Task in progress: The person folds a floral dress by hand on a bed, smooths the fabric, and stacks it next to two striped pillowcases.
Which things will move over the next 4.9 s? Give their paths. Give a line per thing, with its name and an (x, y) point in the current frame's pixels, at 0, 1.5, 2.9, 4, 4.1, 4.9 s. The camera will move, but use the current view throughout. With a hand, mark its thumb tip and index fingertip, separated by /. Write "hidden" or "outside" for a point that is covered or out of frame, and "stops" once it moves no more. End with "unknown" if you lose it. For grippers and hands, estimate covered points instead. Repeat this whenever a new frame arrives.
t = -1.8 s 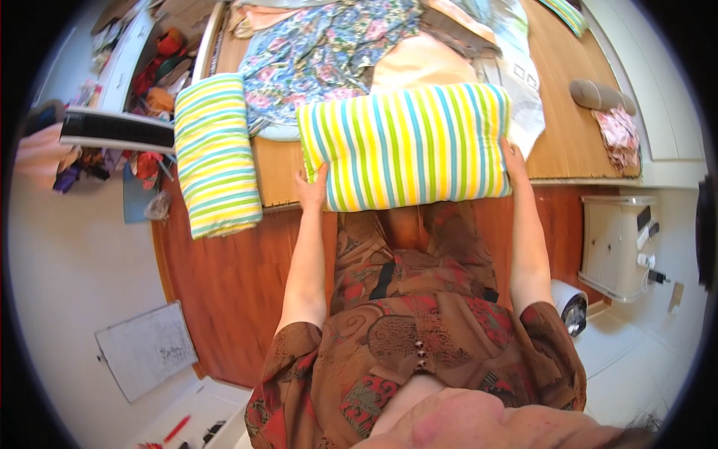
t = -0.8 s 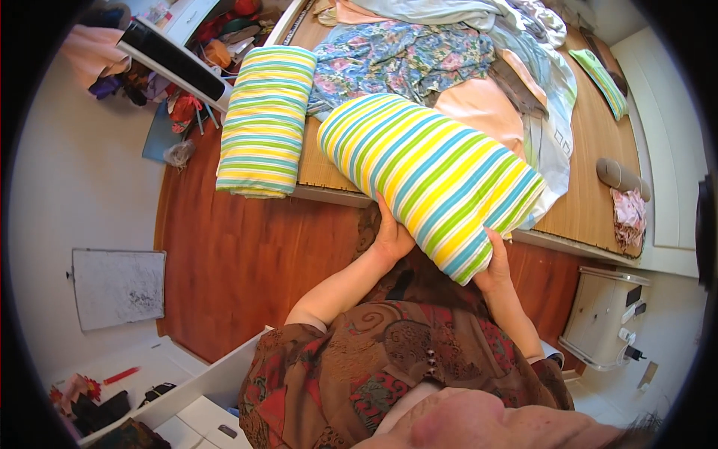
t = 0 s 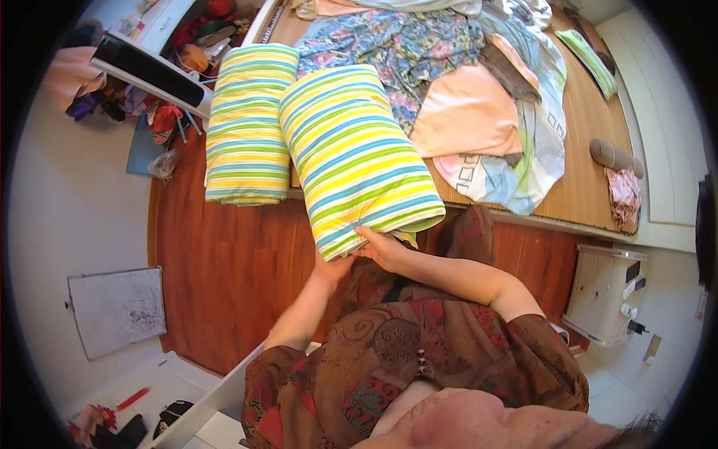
yellow, green and blue striped pillow: (357, 159) (333, 155) (336, 151) (331, 151) (335, 149) (329, 159)
blue and pink floral dress: (398, 47) (398, 54) (451, 74) (433, 59) (454, 63) (445, 69)
left hand: (315, 223)/(349, 211) (316, 227)/(334, 217) (324, 229)/(338, 219) (321, 236)/(339, 225) (323, 230)/(340, 222) (328, 230)/(336, 218)
right hand: (358, 228)/(351, 220) (406, 165)/(404, 150) (501, 147)/(508, 134) (505, 98)/(508, 98) (564, 119)/(567, 125) (495, 135)/(499, 135)

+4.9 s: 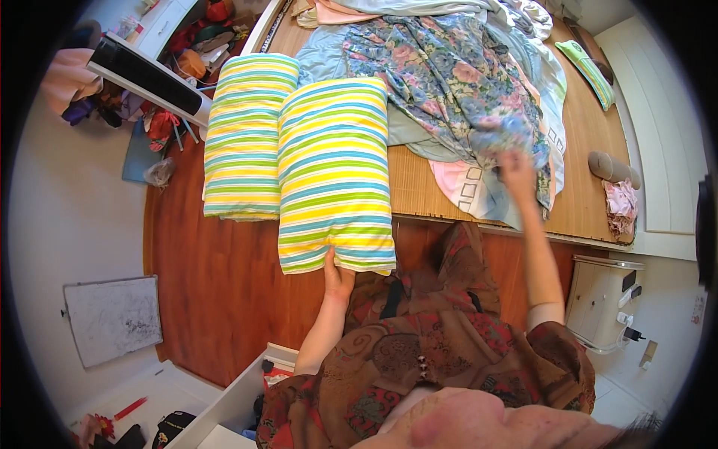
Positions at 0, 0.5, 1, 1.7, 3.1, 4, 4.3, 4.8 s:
yellow, green and blue striped pillow: (335, 174) (331, 162) (308, 109) (329, 131) (336, 131) stops
blue and pink floral dress: (460, 88) (473, 91) (473, 91) (462, 89) (485, 76) (506, 177) (487, 218) (447, 193)
left hand: (332, 246)/(340, 233) (327, 229)/(326, 205) (299, 203)/(308, 184) (331, 217)/(334, 220) (391, 223)/(397, 220) (470, 206)/(472, 208) (472, 195)/(491, 196) (453, 380)/(488, 356)
right hand: (503, 154)/(507, 154) (370, 175)/(364, 157) (350, 148)/(344, 129) (513, 162)/(517, 150) (580, 130)/(576, 116) (512, 304)/(498, 314) (468, 399)/(456, 399) (506, 199)/(489, 196)

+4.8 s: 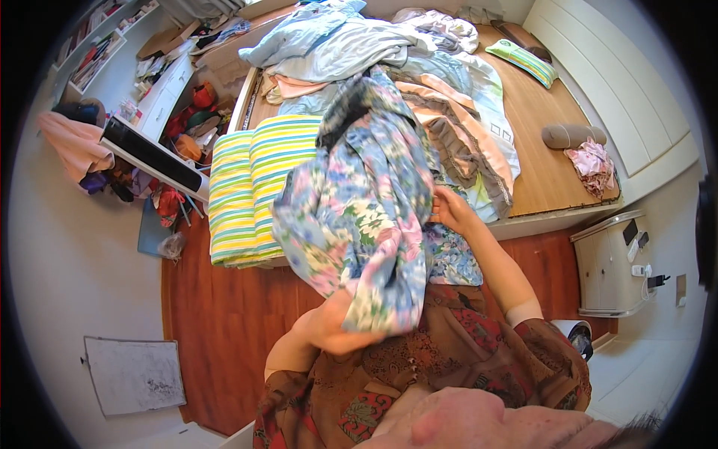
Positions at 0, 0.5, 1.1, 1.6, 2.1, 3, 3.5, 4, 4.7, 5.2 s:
blue and pink floral dress: (372, 196) (377, 192) (376, 195) (379, 194) (368, 189) (373, 192) (389, 170) (391, 173) (408, 186) (426, 168)
left hand: (386, 319)/(397, 280) (392, 305)/(403, 293) (394, 266)/(398, 267) (306, 247)/(296, 223) (226, 235)/(223, 220) (184, 274)/(183, 272) (195, 270)/(195, 263) (219, 288)/(205, 293) (256, 284)/(250, 277) (417, 259)/(410, 257)
right hand: (434, 188)/(419, 192) (402, 284)/(402, 283) (400, 244)/(387, 248) (404, 278)/(402, 270) (432, 242)/(430, 215) (551, 125)/(542, 122) (484, 171)/(487, 154) (394, 232)/(390, 217) (540, 220)/(537, 213) (414, 288)/(396, 250)

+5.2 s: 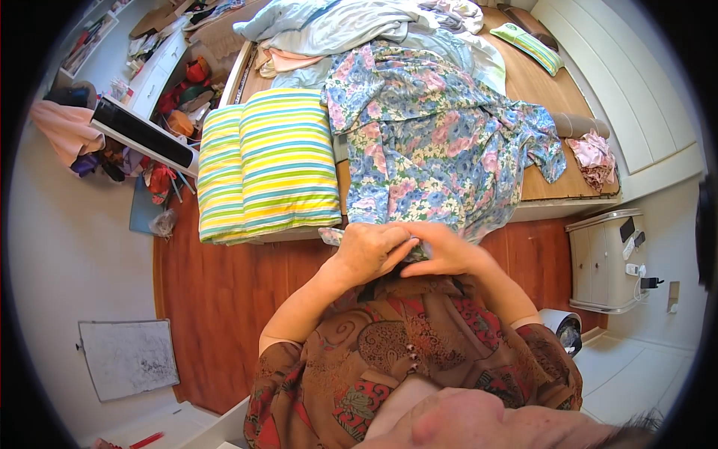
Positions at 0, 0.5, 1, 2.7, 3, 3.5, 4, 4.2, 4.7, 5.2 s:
blue and pink floral dress: (426, 146) (428, 156) (427, 157) (406, 165) (365, 186) (400, 166) (377, 182) (399, 171) (372, 207) (404, 152)
left hand: (411, 242)/(404, 239) (400, 251)/(406, 231) (350, 219)/(345, 228) (317, 190)/(322, 186) (139, 227)/(132, 236) (210, 201)/(201, 194) (155, 227)/(148, 218) (147, 258)/(138, 252) (170, 263)/(164, 253) (376, 238)/(373, 234)
right hand: (406, 272)/(390, 230) (438, 299)/(433, 307) (498, 295)/(470, 303) (477, 350)/(483, 332) (487, 334)/(483, 324) (513, 310)/(508, 307) (512, 246)/(502, 247) (534, 220)/(526, 219) (525, 172)/(515, 170) (399, 235)/(401, 247)

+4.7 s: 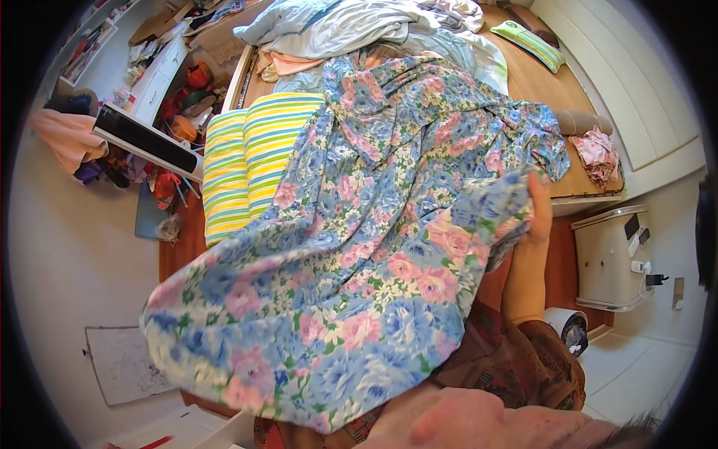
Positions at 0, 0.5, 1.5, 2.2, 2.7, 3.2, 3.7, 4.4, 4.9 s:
blue and pink floral dress: (376, 213) (408, 155) stops
left hand: (176, 271)/(170, 262) (381, 242)/(378, 238) (285, 253)/(284, 237) (246, 213)/(244, 196) (372, 231)/(381, 229) (386, 219)/(383, 211) (379, 230)/(377, 225) (351, 220)/(350, 210) (348, 211)/(349, 204)
right hand: (529, 173)/(519, 172) (404, 238)/(407, 251) (446, 214)/(443, 209) (462, 155)/(450, 164) (427, 165)/(413, 167) (425, 168)/(409, 167) (385, 234)/(377, 205) (408, 216)/(404, 219) (384, 241)/(378, 238)

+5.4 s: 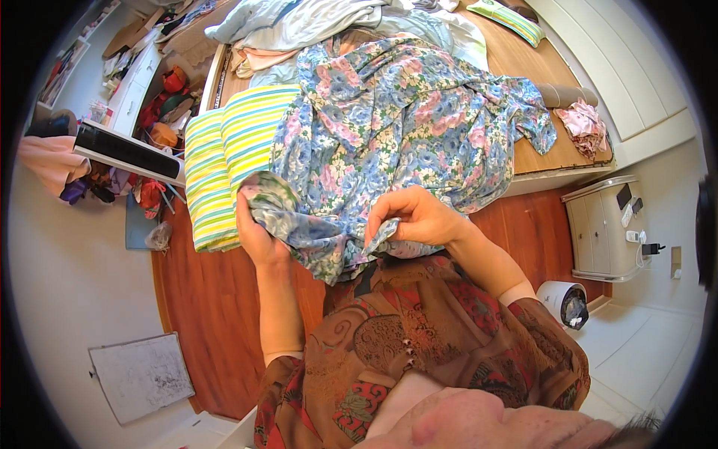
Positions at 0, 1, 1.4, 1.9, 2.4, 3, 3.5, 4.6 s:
blue and pink floral dress: (393, 140) (381, 136) (383, 136) (375, 170) (334, 193) (303, 218) (330, 182) (333, 193)
left hand: (241, 193)/(259, 180) (357, 225)/(363, 220) (345, 211)/(352, 212) (182, 347)/(188, 338) (178, 368)/(181, 357) (181, 397)/(179, 380) (179, 420)/(171, 401) (177, 424)/(161, 396)
right hand: (382, 235)/(370, 233) (359, 208)/(352, 208) (356, 219)/(357, 209) (330, 276)/(314, 265) (368, 171)/(362, 166) (299, 160)/(284, 151) (340, 221)/(344, 214) (357, 167)/(355, 170)

